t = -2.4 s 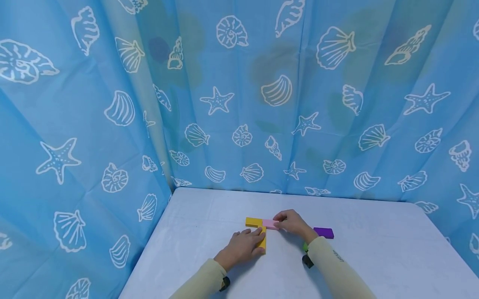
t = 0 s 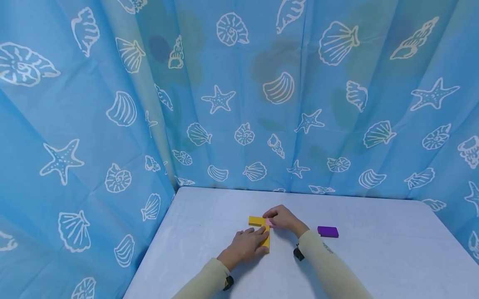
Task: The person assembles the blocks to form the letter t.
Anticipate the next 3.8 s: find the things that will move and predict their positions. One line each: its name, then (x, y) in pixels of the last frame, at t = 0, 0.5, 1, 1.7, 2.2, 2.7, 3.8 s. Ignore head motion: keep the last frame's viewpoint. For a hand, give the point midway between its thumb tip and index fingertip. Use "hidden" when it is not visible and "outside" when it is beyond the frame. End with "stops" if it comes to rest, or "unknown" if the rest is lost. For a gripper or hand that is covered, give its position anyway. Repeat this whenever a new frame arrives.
right hand: (269, 216) (274, 213) (292, 211) (311, 216) (319, 220) (321, 225) (328, 225)

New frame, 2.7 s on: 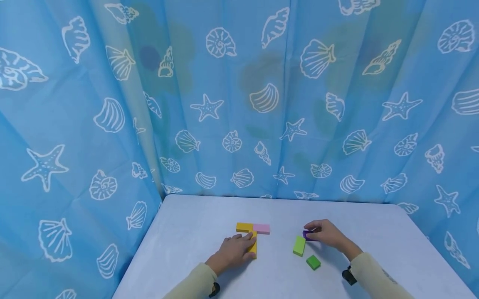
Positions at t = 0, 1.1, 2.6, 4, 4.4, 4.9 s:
purple rectangular block: (309, 235) (311, 235) (309, 231) (301, 225) (299, 225) (296, 224)
right hand: (306, 229) (313, 228) (310, 227) (306, 224) (303, 219) (297, 217)

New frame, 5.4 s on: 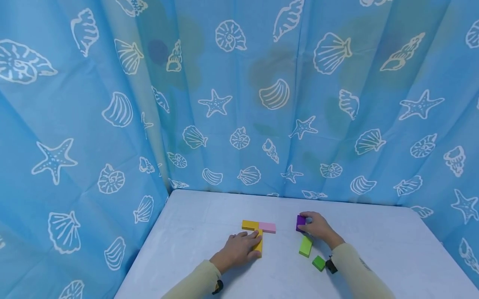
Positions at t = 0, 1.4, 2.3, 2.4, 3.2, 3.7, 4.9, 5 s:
purple rectangular block: (301, 223) (283, 217) (274, 213) (273, 213) (264, 212) stops
right hand: (301, 218) (284, 212) (278, 209) (277, 208) (267, 207) stops

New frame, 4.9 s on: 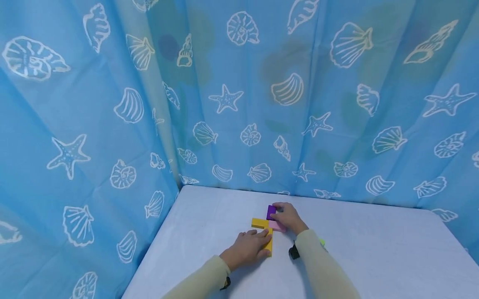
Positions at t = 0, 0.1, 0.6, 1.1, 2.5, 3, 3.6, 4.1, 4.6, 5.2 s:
right hand: (275, 208) (275, 208) (274, 208) (274, 209) (273, 209) (274, 205) (291, 207) (311, 214) (324, 223) (330, 229)

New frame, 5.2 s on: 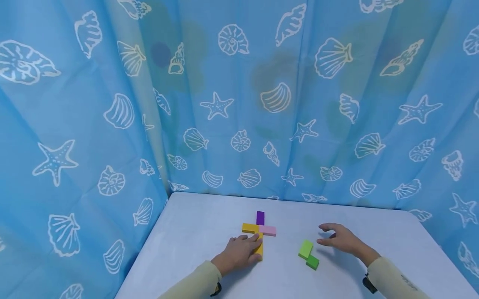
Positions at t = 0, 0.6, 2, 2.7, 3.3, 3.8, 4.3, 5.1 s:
small dark green square block: (312, 262) (312, 262) (313, 262) (311, 266) (306, 269) (299, 271) (293, 271) (275, 268)
right hand: (317, 231) (314, 236) (309, 255) (309, 262) (307, 263) (298, 266) (294, 266) (277, 262)

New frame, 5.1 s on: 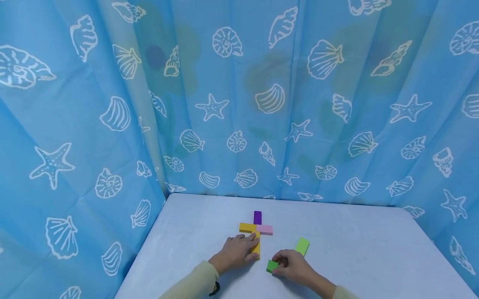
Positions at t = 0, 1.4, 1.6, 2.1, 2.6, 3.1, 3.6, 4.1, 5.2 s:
small dark green square block: (272, 267) (261, 265) stops
right hand: (274, 260) (263, 259) (264, 259) (263, 259) (262, 259) (263, 259) (263, 259) (264, 256) (296, 228)

